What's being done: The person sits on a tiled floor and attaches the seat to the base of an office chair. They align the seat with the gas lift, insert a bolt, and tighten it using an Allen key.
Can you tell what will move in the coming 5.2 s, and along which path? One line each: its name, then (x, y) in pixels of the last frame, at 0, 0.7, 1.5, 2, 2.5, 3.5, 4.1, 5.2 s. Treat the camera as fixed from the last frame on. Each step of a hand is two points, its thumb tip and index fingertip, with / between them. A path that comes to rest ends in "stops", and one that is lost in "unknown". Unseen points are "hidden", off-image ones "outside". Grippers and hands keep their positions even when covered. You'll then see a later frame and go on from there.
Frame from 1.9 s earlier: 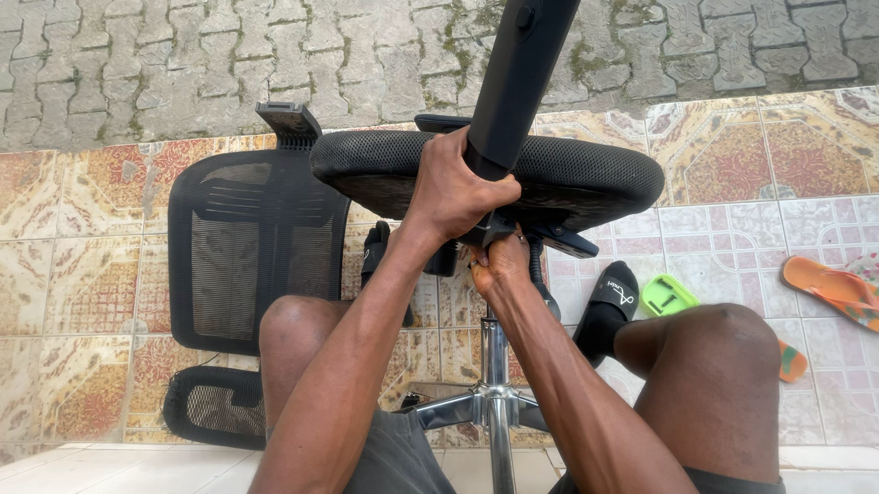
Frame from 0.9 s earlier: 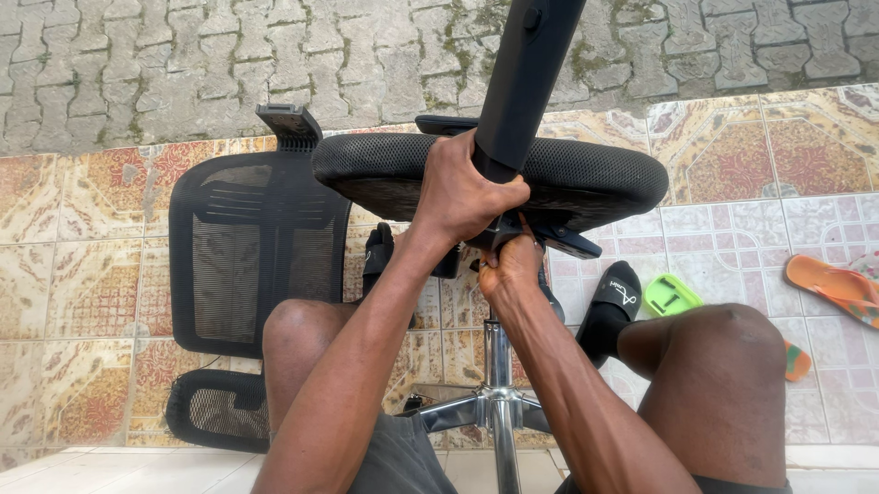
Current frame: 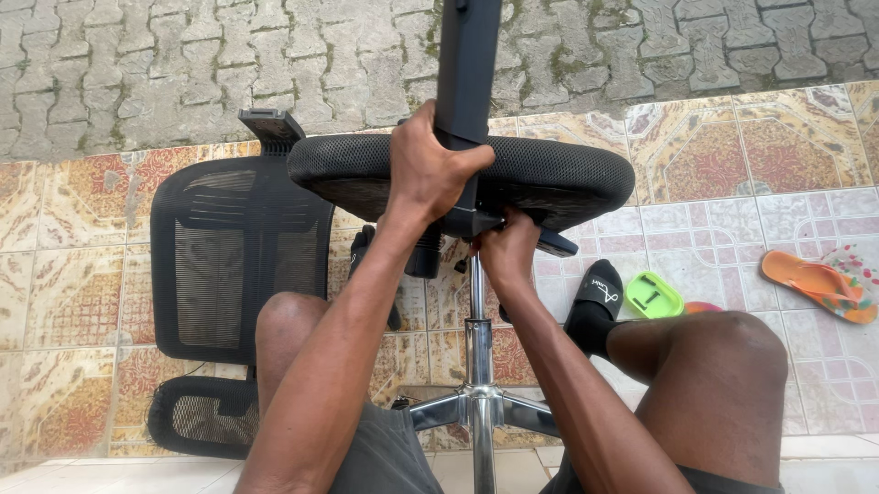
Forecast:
left hand: (483, 149)/(462, 135) (485, 135)/(462, 118) (489, 149)/(465, 128) (491, 147)/(468, 131) (496, 150)/(474, 131) (499, 155)/(475, 130) (504, 156)/(480, 131) (500, 149)/(473, 124)

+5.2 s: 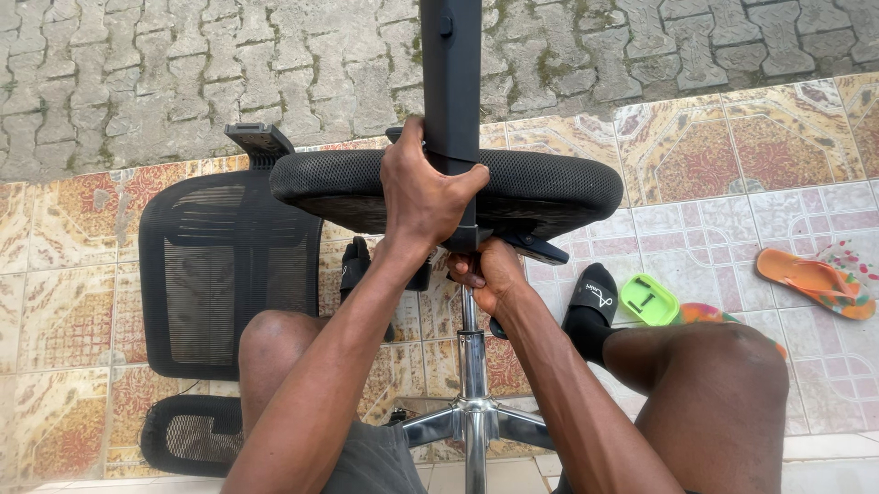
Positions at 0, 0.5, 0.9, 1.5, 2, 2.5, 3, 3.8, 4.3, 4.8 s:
black chair armrest: (450, 115) (444, 116) (439, 119) (444, 121) (435, 121) (427, 124) (426, 126) (426, 122) (430, 124) (439, 124)
left hand: (476, 165)/(448, 140) (474, 164)/(444, 133) (471, 172)/(443, 136) (469, 166)/(444, 146) (472, 165)/(438, 147) (466, 171)/(436, 151) (465, 171)/(433, 152) (460, 163)/(434, 147) (458, 182)/(433, 153) (459, 181)/(435, 154)
right hand: (463, 238)/(461, 244) (470, 235)/(466, 244) (475, 244)/(463, 241) (467, 248)/(468, 242) (467, 243)/(465, 238) (466, 241)/(465, 235) (462, 244)/(459, 243) (467, 242)/(469, 232) (493, 232)/(485, 229) (482, 218)/(483, 218)

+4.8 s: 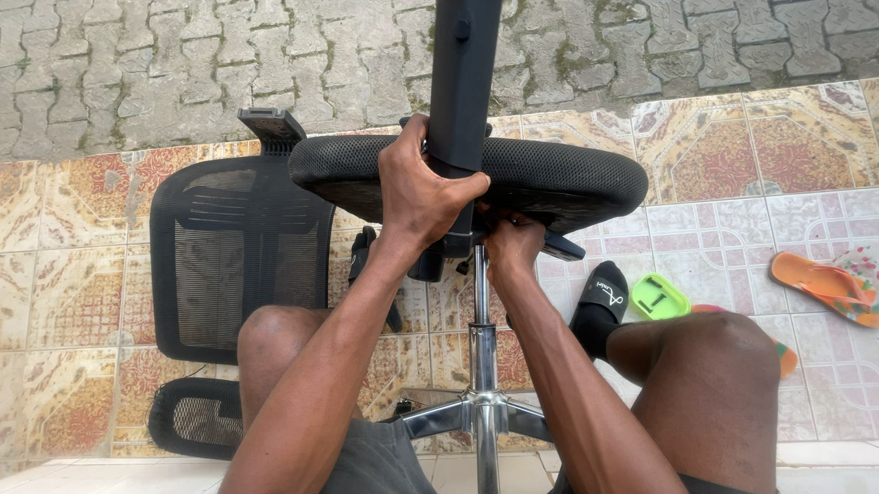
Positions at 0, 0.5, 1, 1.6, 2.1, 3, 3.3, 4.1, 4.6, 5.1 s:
black chair armrest: (459, 115) (455, 115) (452, 116) (447, 111) (450, 113) (474, 100) (471, 100) (485, 87) (474, 78) (474, 79)
silver Allen key: hidden hidden hidden hidden hidden hidden hidden (477, 248) (491, 232) (479, 234)
left hand: (477, 174)/(454, 145) (483, 172)/(456, 144) (484, 163)/(457, 138) (488, 166)/(456, 145) (489, 164)/(458, 141) (508, 130)/(471, 125) (511, 131)/(470, 125) (517, 95)/(478, 107) (509, 95)/(475, 104) (506, 92)/(472, 102)
right hand: (495, 213)/(496, 213) (497, 220)/(489, 230) (483, 236)/(483, 238) (483, 228)/(478, 225) (471, 218)/(475, 220) (476, 228)/(476, 219) (481, 227)/(482, 223) (489, 223)/(483, 222) (485, 214)/(476, 225) (485, 211)/(485, 222)

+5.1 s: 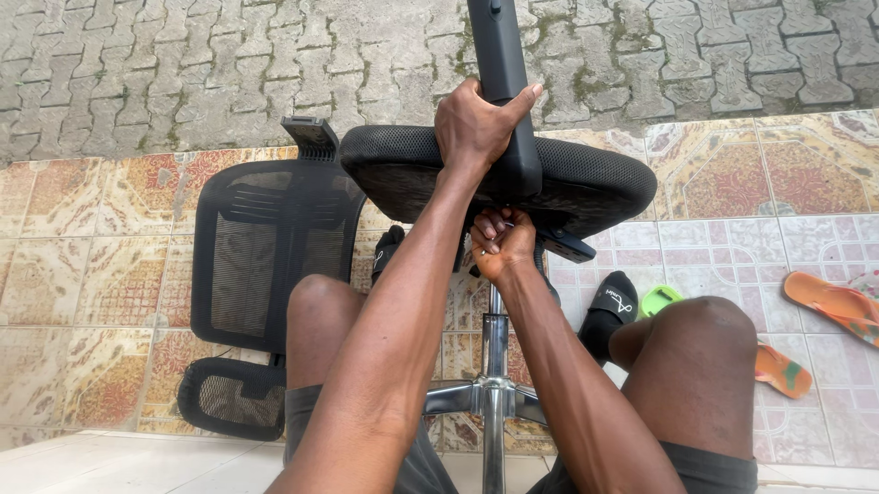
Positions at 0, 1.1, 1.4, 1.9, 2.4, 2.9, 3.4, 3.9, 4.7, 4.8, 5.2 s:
black chair armrest: (504, 82) (510, 90) (508, 86) (509, 93) (517, 93) (512, 88) (513, 91) (516, 91) stops
silver Allen key: (500, 226) hidden hidden hidden (508, 224) (509, 242) (522, 242) (494, 227) (498, 222) (500, 222) (527, 217)
right hand: (507, 206)/(507, 215) (503, 210)/(500, 215) (508, 209)/(499, 217) (506, 208)/(501, 218) (509, 204)/(512, 214) (519, 221)/(511, 227) (523, 213)/(521, 217) (513, 218)/(501, 217) (515, 215)/(501, 216) (516, 217)/(503, 215) (512, 209)/(509, 209)

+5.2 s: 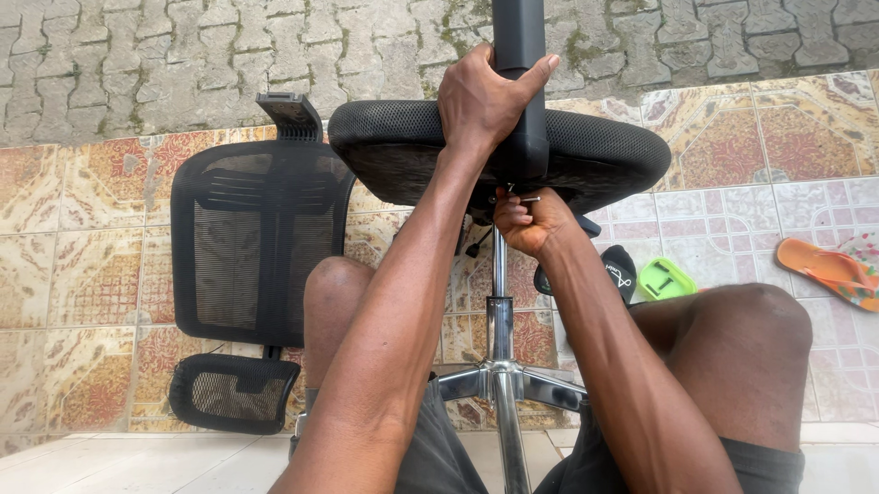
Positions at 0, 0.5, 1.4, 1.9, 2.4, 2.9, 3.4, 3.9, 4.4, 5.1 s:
silver Allen key: (526, 199) (521, 195) (509, 199) (512, 200) (503, 203) (508, 196) (511, 201) (495, 207) (511, 204) (515, 203)
right hand: (509, 191)/(507, 191) (530, 193)/(509, 194) (524, 189)/(505, 201) (494, 203)/(515, 219) (497, 196)/(479, 220) (501, 190)/(496, 209) (530, 193)/(519, 201) (487, 215)/(471, 211) (531, 204)/(533, 186) (519, 212)/(528, 186)

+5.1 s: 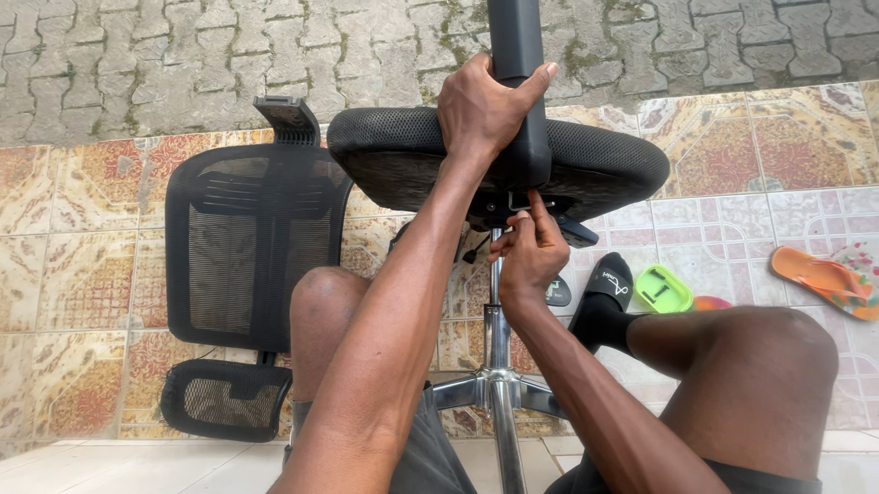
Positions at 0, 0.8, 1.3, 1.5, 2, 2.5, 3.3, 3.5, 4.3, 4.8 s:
black chair armrest: (518, 74) (521, 74) (529, 92) (522, 100) (540, 125) stops
silver Allen key: (518, 207) hidden hidden hidden hidden hidden hidden hidden (521, 238) (520, 240)
left hand: (546, 72)/(512, 83) (549, 70)/(516, 78) (558, 78)/(520, 76) (558, 79)/(516, 89) (425, 228)/(427, 259) (468, 315)/(464, 313) (485, 285)/(472, 289) (491, 264)/(476, 277) (522, 218)/(505, 238) (507, 223)/(506, 237)
right hand: (522, 217)/(531, 190) (482, 277)/(471, 273) (538, 302)/(533, 303) (536, 300)/(532, 302) (522, 319)/(518, 318) (512, 307)/(500, 317) (520, 299)/(521, 299) (561, 282)/(556, 288) (528, 249)/(526, 242) (538, 240)/(535, 236)

